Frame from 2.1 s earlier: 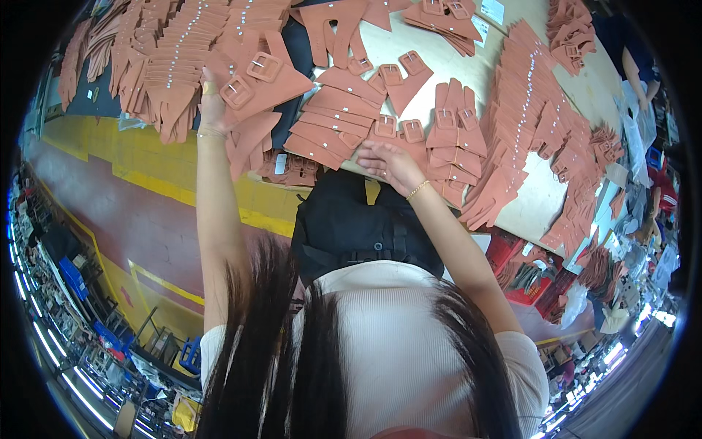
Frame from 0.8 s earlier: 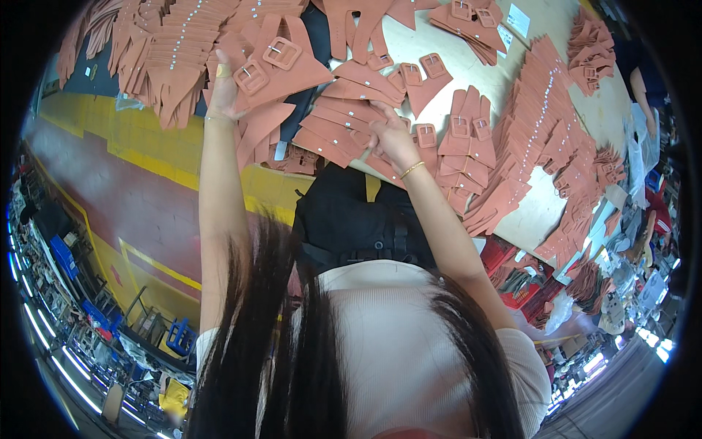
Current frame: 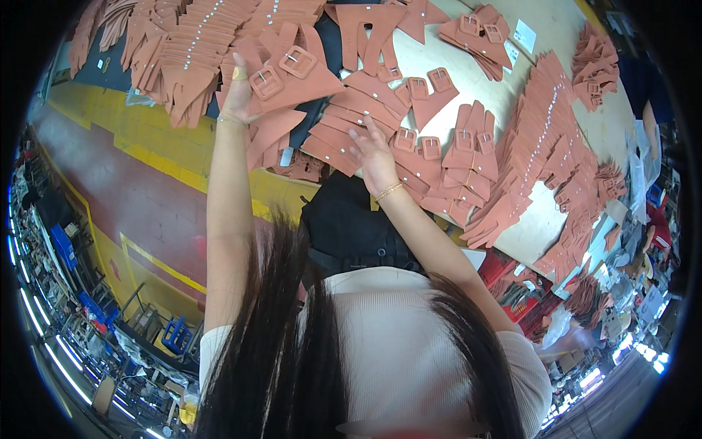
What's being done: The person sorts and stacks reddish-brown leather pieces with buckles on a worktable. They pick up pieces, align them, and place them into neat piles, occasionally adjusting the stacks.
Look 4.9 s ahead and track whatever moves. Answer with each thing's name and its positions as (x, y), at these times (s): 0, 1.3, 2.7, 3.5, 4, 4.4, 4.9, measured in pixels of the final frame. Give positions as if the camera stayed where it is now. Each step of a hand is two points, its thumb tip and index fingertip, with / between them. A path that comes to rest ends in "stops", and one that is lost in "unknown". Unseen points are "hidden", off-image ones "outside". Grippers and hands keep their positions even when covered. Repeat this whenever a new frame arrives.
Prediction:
reddish-brown leather set with two buckles: (290, 77) (313, 82) (346, 111) (353, 108) (432, 134) (451, 149) (453, 148)
reddish-brown double-buckle leather piece: (365, 108) (353, 120) (397, 198) (414, 206) (369, 121) (383, 126) (399, 123)
left hand: (235, 53)/(274, 56) (255, 67)/(314, 67) (232, 104)/(308, 76) (230, 102)/(341, 74) (346, 124)/(384, 97) (374, 159)/(379, 105) (394, 144)/(394, 92)
right hand: (361, 136)/(367, 118) (382, 158)/(368, 146) (486, 174)/(423, 144) (437, 208)/(423, 166) (464, 128)/(456, 136) (505, 113)/(458, 105) (486, 154)/(482, 150)

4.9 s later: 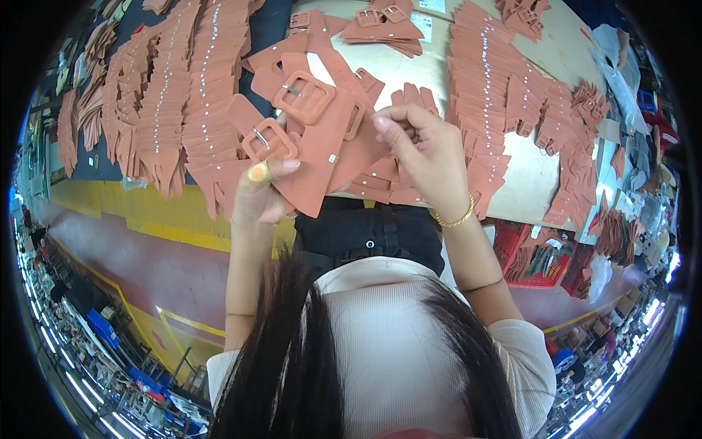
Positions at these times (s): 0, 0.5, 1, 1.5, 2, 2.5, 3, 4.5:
reddish-brown leather set with two buckles: (356, 140) (361, 113) (327, 156) (323, 175) (341, 140) (355, 135) (356, 131) (528, 25)
reddish-brown double-buckle leather piece: (307, 139) (323, 127) (308, 167) (309, 190) (300, 156) (309, 148) (359, 135) (529, 23)
left hand: (289, 161)/(293, 116) (318, 151)/(311, 106) (300, 189)/(294, 158) (307, 209)/(299, 182) (294, 177)/(291, 143) (305, 175)/(305, 130) (344, 160)/(346, 129) (339, 97)/(337, 90)
right hand: (379, 131)/(379, 129) (361, 156)/(367, 136) (339, 190)/(343, 179) (335, 206)/(339, 199) (380, 201)/(384, 192) (368, 178)/(381, 171) (377, 155)/(393, 161) (526, 49)/(524, 52)

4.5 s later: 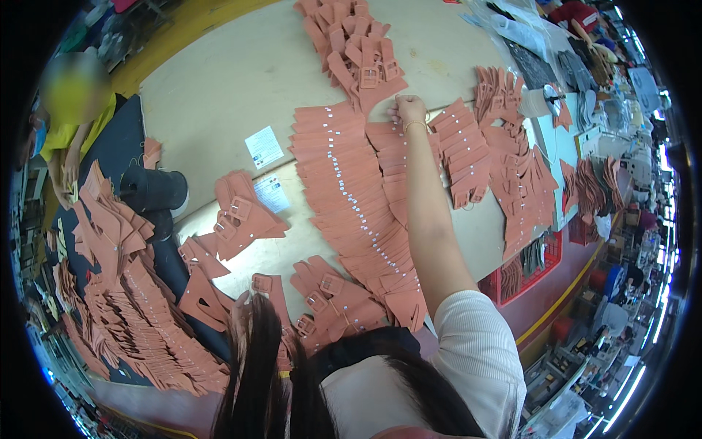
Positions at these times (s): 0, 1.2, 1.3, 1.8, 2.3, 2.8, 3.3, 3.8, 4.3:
reddish-brown double-buckle leather piece: (269, 296) (269, 302) (275, 301) (298, 335) (253, 317) (245, 325) stops
slotted reddish-brown leather strap piece: (205, 300) (205, 300) (205, 300) (205, 300) (205, 300) (207, 290) (181, 293) (281, 365) (283, 372)
left hand: (254, 309)/(251, 295) (275, 346)/(270, 336) (270, 343)/(265, 334) (283, 363)/(279, 355) (276, 373)/(274, 365) (196, 286)/(185, 277) (186, 294)/(180, 288) (268, 374)/(267, 360) (276, 375)/(276, 362)
right hand: (396, 95)/(397, 98) (271, 282)/(275, 278) (275, 285)/(281, 280) (307, 308)/(309, 296) (268, 306)/(274, 293) (306, 318)/(307, 313) (298, 311)/(298, 303) (290, 333)/(288, 318) (289, 360)/(278, 346)

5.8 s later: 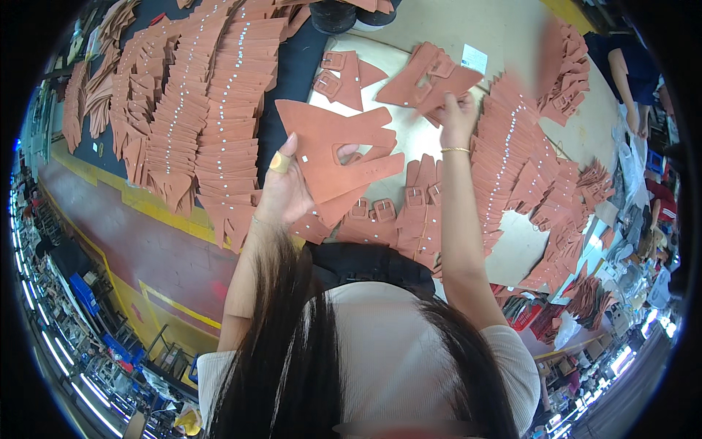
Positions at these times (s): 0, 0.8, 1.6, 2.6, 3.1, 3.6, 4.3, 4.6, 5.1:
slotted reddish-brown leather strap piece: (338, 150) (343, 187) hidden (350, 167) (346, 171) (347, 180) (354, 226) (360, 220) (354, 210)
reddish-brown double-buckle leather piece: (435, 83) (397, 180) (403, 181) (379, 169) (376, 175) (386, 174) (369, 223) (376, 219) (367, 199)
left hand: (292, 133)/(336, 127) (294, 160)/(344, 149) unknown
right hand: (446, 89)/(451, 90) (468, 164)/(427, 168) (447, 177)/(432, 166) (367, 207)/(349, 200) (407, 238)/(407, 230) (391, 226)/(393, 222) (365, 253)/(366, 249) (379, 251)/(388, 248) (398, 277)/(410, 271)

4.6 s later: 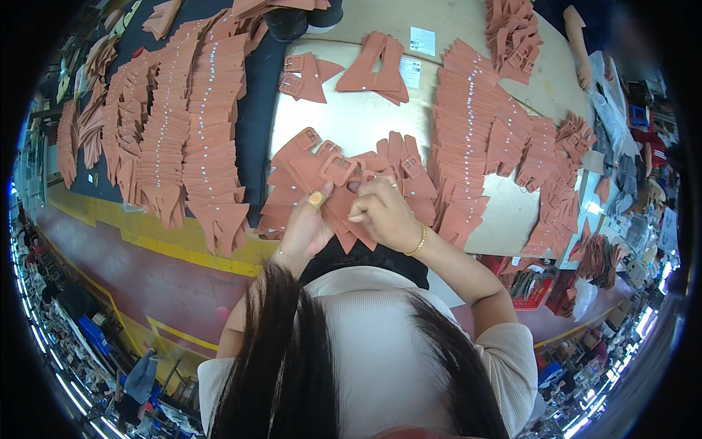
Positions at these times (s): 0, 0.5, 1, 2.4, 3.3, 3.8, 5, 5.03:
slotted reddish-brown leather strap piece: (331, 192) (323, 182) (342, 204) (330, 176) (333, 186) (316, 171) (341, 188) (340, 188)
reddish-brown double-buckle leather piece: (347, 189) (336, 174) (346, 162) (327, 136) (340, 162) (319, 163) (364, 180) (365, 180)
left hand: (327, 182)/(340, 171) (307, 163)/(320, 149) (317, 172)/(336, 161) (327, 174)/(350, 163) (314, 167)/(336, 151) (273, 173)/(300, 138) (311, 184)/(356, 161) (312, 185)/(355, 162)
right hand: (352, 215)/(358, 209) (375, 237)/(385, 230) (356, 200)/(363, 190) (342, 192)/(346, 182) (373, 197)/(380, 192) (426, 197)/(430, 195) (356, 229)/(381, 174) (357, 229)/(382, 175)

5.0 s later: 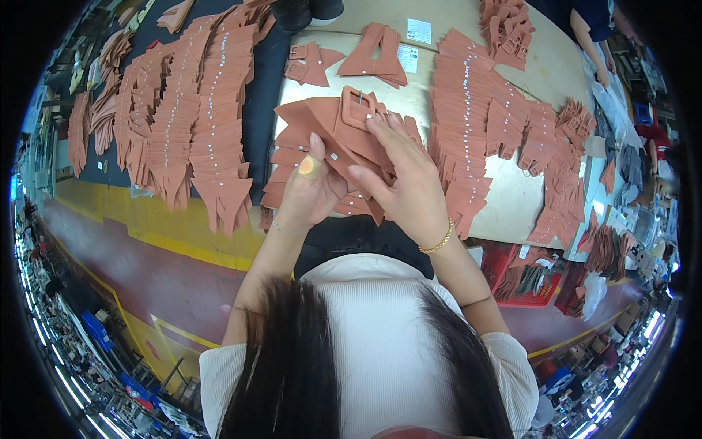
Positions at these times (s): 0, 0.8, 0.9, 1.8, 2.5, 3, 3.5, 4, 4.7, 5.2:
slotted reddish-brown leather strap piece: (335, 137) (338, 158) (343, 159) (336, 140) (321, 123) (321, 122) (404, 139) (451, 138) (506, 70) (513, 64)
reddish-brown double-buckle leather piece: (359, 130) (346, 148) (351, 149) (351, 133) (326, 112) (327, 112) (407, 128) (450, 130) (508, 67) (513, 61)
left hand: (308, 133)/(351, 118) (307, 164)/(337, 146) (307, 161)/(335, 144) (333, 149)/(342, 126) (303, 119)/(304, 108) (307, 117)/(309, 107) (387, 145)/(391, 134) (412, 160)/(416, 156) (362, 118)/(368, 118) (301, 99)/(303, 100)
right hand: (351, 176)/(374, 123) (350, 178)/(355, 143) (356, 172)/(358, 142) (349, 170)/(353, 133) (465, 185)/(473, 187) (520, 251)/(522, 250) (418, 205)/(422, 182) (457, 138)/(447, 129) (508, 68)/(503, 72) (516, 69)/(512, 80)

